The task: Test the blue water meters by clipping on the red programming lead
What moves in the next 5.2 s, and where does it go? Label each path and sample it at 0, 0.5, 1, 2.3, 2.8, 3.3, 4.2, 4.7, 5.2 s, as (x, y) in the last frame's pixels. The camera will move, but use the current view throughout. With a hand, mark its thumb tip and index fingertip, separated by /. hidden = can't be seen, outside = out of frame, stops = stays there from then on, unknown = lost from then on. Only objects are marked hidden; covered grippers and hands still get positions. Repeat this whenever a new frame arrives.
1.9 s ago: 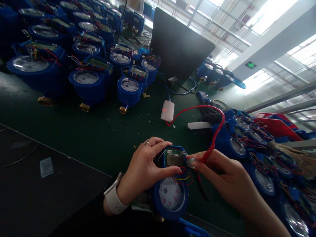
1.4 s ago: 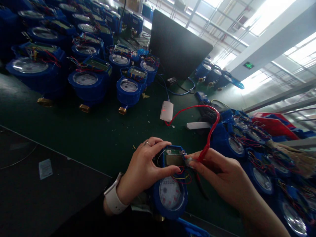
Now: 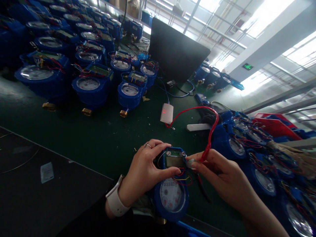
red programming lead: (215, 113) (218, 113) (218, 114) (212, 112) (211, 112) (209, 112) stops
right hand: (190, 163)/(189, 162) (195, 163)/(192, 163) (193, 164)/(190, 163) (189, 163)/(188, 167) (189, 162)/(194, 171) (189, 162)/(189, 168) (189, 162)/(193, 171) (188, 162)/(191, 169) (189, 161)/(190, 168)

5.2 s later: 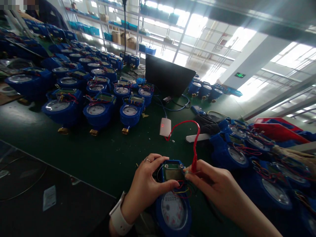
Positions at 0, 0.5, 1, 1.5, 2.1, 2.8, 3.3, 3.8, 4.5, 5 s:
red programming lead: (197, 124) (205, 125) (205, 126) (203, 126) (198, 125) (191, 125) (199, 124) (223, 129) (234, 133) (212, 130)
left hand: (180, 183)/(171, 160) (178, 183)/(170, 161) (179, 183)/(170, 161) (179, 184)/(170, 161) (179, 185)/(170, 161) (181, 185)/(171, 160) (180, 185)/(170, 161) (178, 165)/(184, 167) (150, 155)/(152, 170) (142, 153)/(141, 157)
right hand: (186, 173)/(190, 180) (192, 173)/(189, 173) (191, 176)/(189, 175) (191, 176)/(189, 176) (189, 175)/(188, 178) (188, 173)/(191, 182) (189, 174)/(188, 176) (204, 167)/(206, 166) (216, 161)/(217, 161) (195, 174)/(192, 173)

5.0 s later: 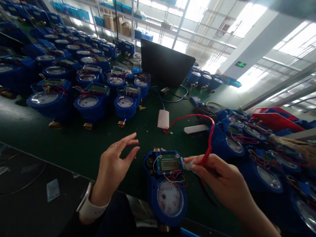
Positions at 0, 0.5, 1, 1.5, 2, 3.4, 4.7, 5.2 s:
red programming lead: (211, 119) (204, 117) (203, 117) (195, 115) (194, 114) (200, 115) stops
left hand: (138, 145)/(137, 149) (166, 175)/(158, 146) (171, 177)/(164, 152) stops
right hand: (192, 164)/(189, 164) (188, 166)/(185, 165) (187, 166)/(185, 166) (186, 164)/(186, 169) (185, 165)/(184, 168) (188, 165)/(185, 164) stops

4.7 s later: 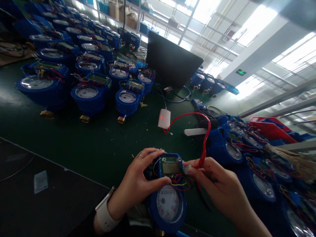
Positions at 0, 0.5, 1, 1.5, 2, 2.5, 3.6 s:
red programming lead: (208, 118) (209, 119) (204, 118) (208, 120) (208, 119) (209, 119) (189, 118)
right hand: (189, 169)/(185, 169) (191, 169)/(187, 168) (188, 168)/(186, 169) (187, 168)/(185, 169) (187, 167)/(187, 170) (190, 167)/(188, 168) (185, 166)/(193, 178)

